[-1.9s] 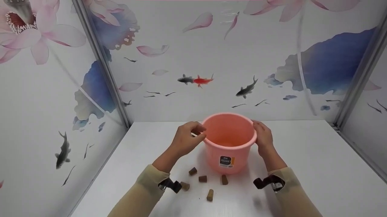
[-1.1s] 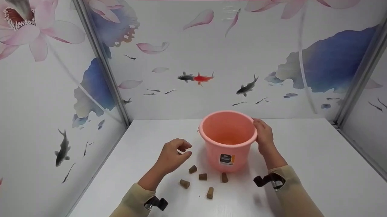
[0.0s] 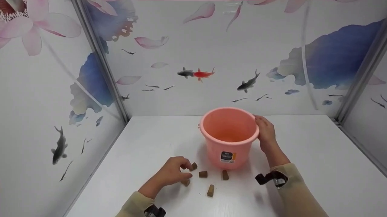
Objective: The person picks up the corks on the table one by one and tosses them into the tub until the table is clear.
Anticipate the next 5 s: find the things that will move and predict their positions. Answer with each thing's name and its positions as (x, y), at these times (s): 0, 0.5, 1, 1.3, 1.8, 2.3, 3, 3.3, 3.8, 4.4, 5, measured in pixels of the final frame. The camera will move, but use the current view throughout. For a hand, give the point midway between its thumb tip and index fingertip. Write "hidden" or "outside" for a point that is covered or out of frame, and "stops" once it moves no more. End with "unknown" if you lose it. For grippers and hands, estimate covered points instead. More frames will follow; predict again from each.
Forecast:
brown cork: (186, 182) (186, 182) (186, 182) (187, 181) (187, 181) (187, 180) (186, 181) (187, 180) (187, 179) (188, 171) (188, 161)
left hand: (195, 172) (195, 179) (195, 183) (193, 184) (194, 185) (193, 185) (193, 185) (192, 185) (194, 182) (196, 174) (197, 163)

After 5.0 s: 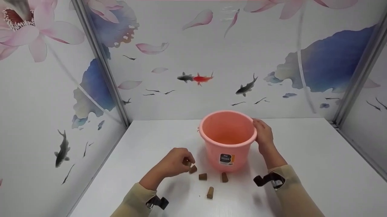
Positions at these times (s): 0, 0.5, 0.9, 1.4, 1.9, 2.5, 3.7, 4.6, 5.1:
brown cork: (187, 163) (191, 152) (192, 144) (198, 137) (198, 133) (211, 127) (227, 121) (227, 117) (228, 118)
left hand: (196, 165) (200, 154) (202, 147) (206, 139) (208, 135) (220, 130) (232, 124) stops

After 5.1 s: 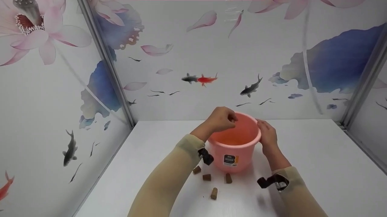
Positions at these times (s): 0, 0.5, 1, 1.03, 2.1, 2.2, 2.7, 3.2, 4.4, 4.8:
left hand: (238, 124) (239, 122) (237, 119) (236, 119) (208, 127) (206, 129) (198, 138) (199, 142) (203, 150) (203, 152)

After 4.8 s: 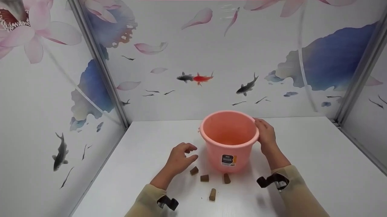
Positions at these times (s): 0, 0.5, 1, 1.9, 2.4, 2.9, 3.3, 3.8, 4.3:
left hand: (201, 152) (200, 156) (201, 160) (204, 166) (203, 168) stops

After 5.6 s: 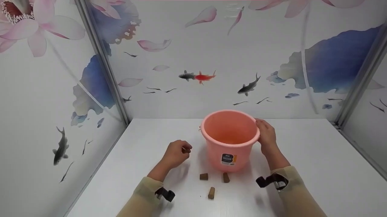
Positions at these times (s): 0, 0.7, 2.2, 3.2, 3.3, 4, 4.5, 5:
brown cork: (186, 150) (185, 138) (203, 116) (224, 114) (225, 114) (229, 116) hidden hidden
left hand: (193, 151) (193, 140) (211, 117) (230, 117) (232, 117) (235, 118) (236, 117) (225, 114)

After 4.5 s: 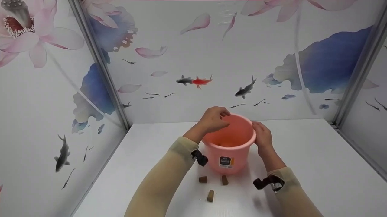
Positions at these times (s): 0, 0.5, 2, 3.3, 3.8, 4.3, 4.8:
left hand: (232, 120) (221, 118) (197, 143) (204, 157) (205, 160) (207, 163) (210, 169)

